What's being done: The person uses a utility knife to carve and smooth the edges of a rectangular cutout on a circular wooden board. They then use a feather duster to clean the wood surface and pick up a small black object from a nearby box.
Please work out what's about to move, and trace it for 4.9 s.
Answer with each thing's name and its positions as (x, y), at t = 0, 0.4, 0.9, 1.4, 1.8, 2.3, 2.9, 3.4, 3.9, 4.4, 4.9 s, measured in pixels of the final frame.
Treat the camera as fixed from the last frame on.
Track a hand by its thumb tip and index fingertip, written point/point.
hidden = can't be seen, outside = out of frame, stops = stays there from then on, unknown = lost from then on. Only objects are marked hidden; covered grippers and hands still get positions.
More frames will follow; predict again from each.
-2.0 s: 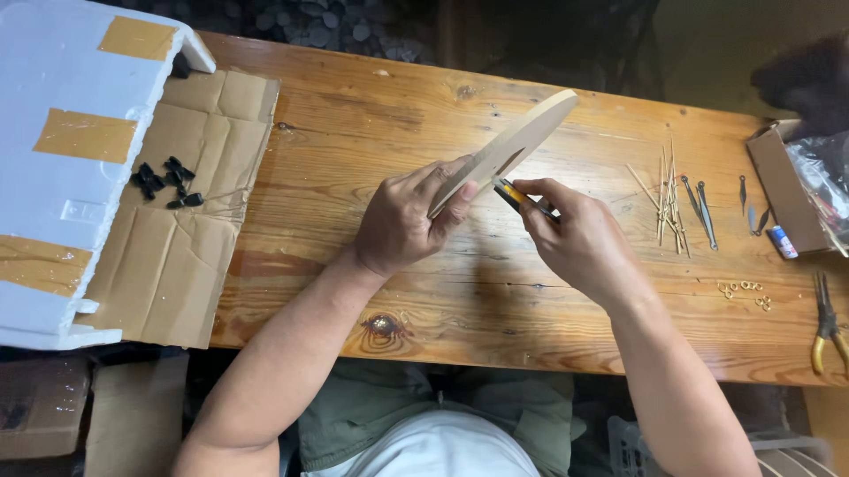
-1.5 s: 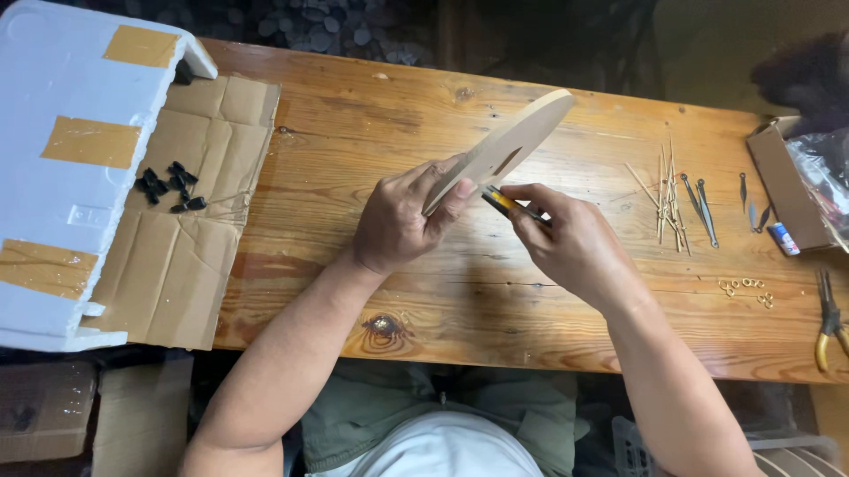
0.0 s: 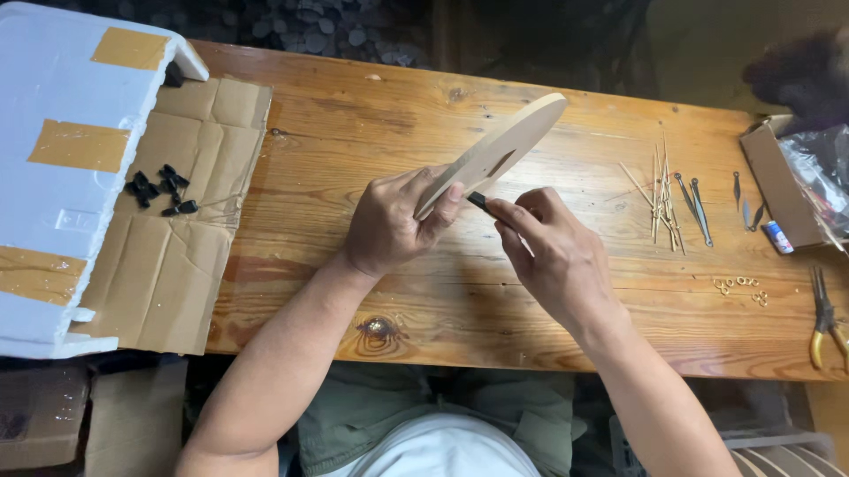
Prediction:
yellow and black utility knife: (491, 208) (502, 195) (490, 209) (497, 208) (506, 200) (525, 189) (517, 188) (519, 191) (515, 200) (504, 204) (498, 209)
right hand: (504, 225)/(491, 207) (512, 215)/(500, 198) (505, 225)/(493, 207) (505, 221)/(493, 202) (514, 204)/(507, 191) (530, 198)/(527, 185) (522, 194)/(523, 185) (523, 199)/(522, 185) (521, 202)/(519, 192) (516, 204)/(514, 195) (505, 212)/(502, 205)

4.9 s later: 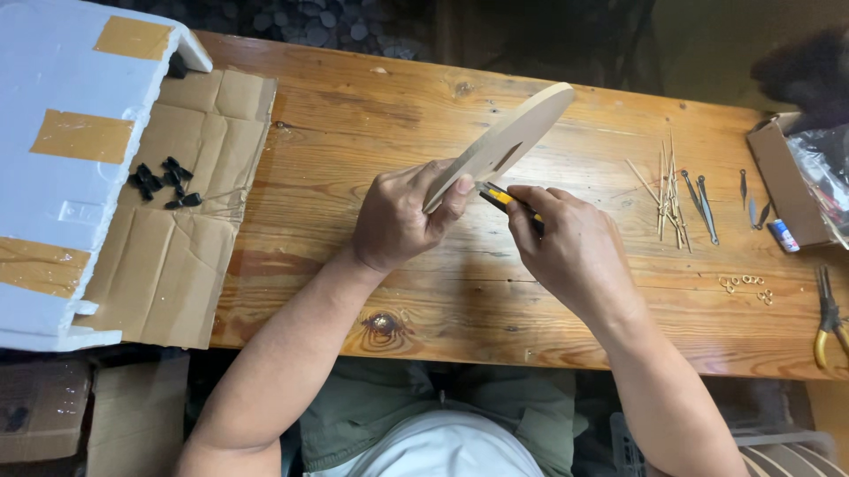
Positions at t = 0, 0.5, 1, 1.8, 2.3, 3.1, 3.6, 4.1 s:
round wooden board: (500, 146) (498, 145) (467, 133) (446, 129) (444, 128) (433, 84) (381, 60) (367, 60)
yellow and black utility knife: (508, 203) (513, 199) (683, 258) (841, 291) (842, 292) (805, 311) stops
feather duster: (808, 77) (808, 77) (808, 77) (808, 77) (808, 77) (658, 114) (577, 135) (518, 166)
left hand: (466, 184)/(468, 174) (464, 183)/(464, 173) (425, 142)/(417, 169) (404, 140)/(396, 147) (404, 139)/(395, 143) (394, 109)/(391, 109) (355, 104)/(352, 103) (343, 98)/(346, 106)
right hand: (513, 206)/(509, 200) (513, 204)/(511, 195) (649, 271)/(653, 246) (793, 303)/(813, 290) (795, 304)/(818, 294) unknown

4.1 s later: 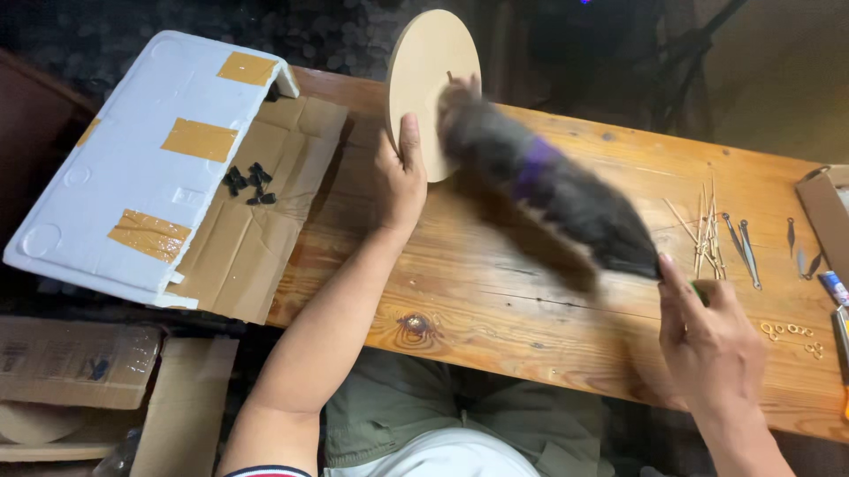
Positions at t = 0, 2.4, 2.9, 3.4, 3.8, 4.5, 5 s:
round wooden board: (432, 95) (484, 145) (505, 147) (514, 161) (538, 204) (514, 237) (523, 254)
feather duster: (557, 188) outside outside outside outside hidden hidden
left hand: (409, 124)/(410, 132) (423, 116)/(432, 123) (440, 130)/(453, 138) (451, 137)/(449, 167) (477, 150)/(487, 165) (458, 198)/(448, 200) (474, 207)/(460, 207)
right hand: (671, 285)/(669, 255) outside unknown

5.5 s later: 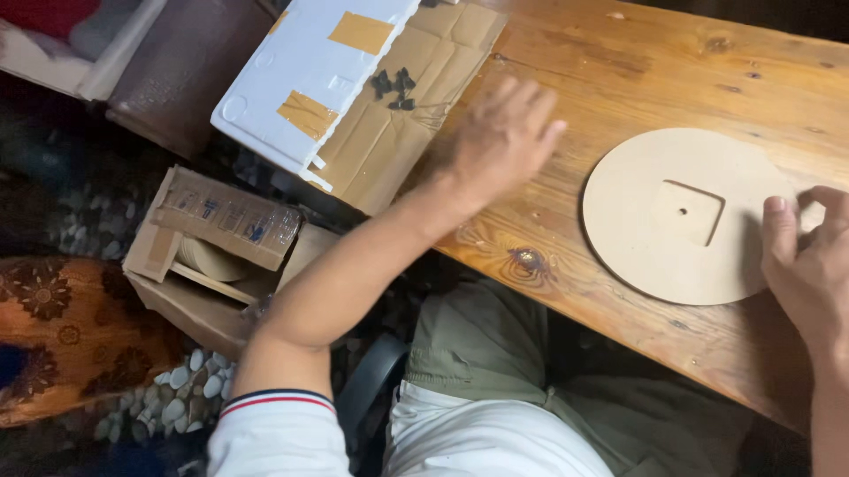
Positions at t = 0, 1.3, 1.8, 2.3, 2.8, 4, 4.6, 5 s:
black square clock mechanism: hidden hidden hidden hidden (395, 66) (792, 122) (750, 148) (725, 144)
left hand: (558, 120)/(542, 115) (339, 115)/(316, 61) (338, 113)/(320, 62) (337, 112)/(319, 61) (339, 112)/(321, 63) (561, 126)/(550, 128) (752, 135)/(770, 114) (726, 131)/(727, 120)
right hand: (777, 201)/(800, 202) (352, 96)/(361, 85) (355, 95)/(360, 93) (370, 83)/(384, 81) (395, 66)/(403, 78) (816, 136)/(812, 124) (782, 161)/(779, 130) (803, 157)/(779, 134)

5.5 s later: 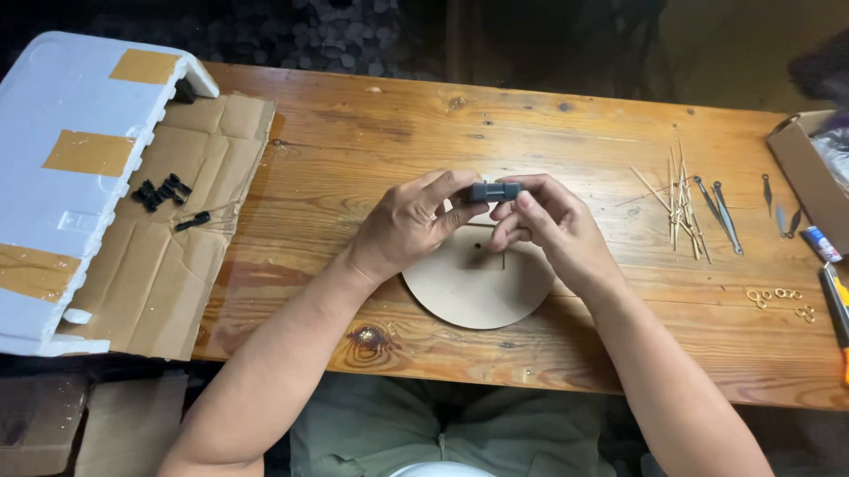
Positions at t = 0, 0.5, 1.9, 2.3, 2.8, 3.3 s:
round wooden board: (478, 254) (478, 254) (478, 254) (478, 254) (483, 241) (472, 207)
black square clock mechanism: (492, 192) (495, 191) (500, 205) (540, 160) (554, 153) (573, 142)
left hand: (480, 205)/(486, 178) (492, 236)/(475, 161) (492, 230)/(491, 188) (429, 185)/(406, 182) (450, 197)/(434, 179) (434, 152)/(435, 136)
right hand: (534, 194)/(502, 181) (525, 215)/(522, 157) (507, 213)/(516, 178) (542, 179)/(543, 174) (559, 170)/(558, 169) (578, 162)/(579, 159)

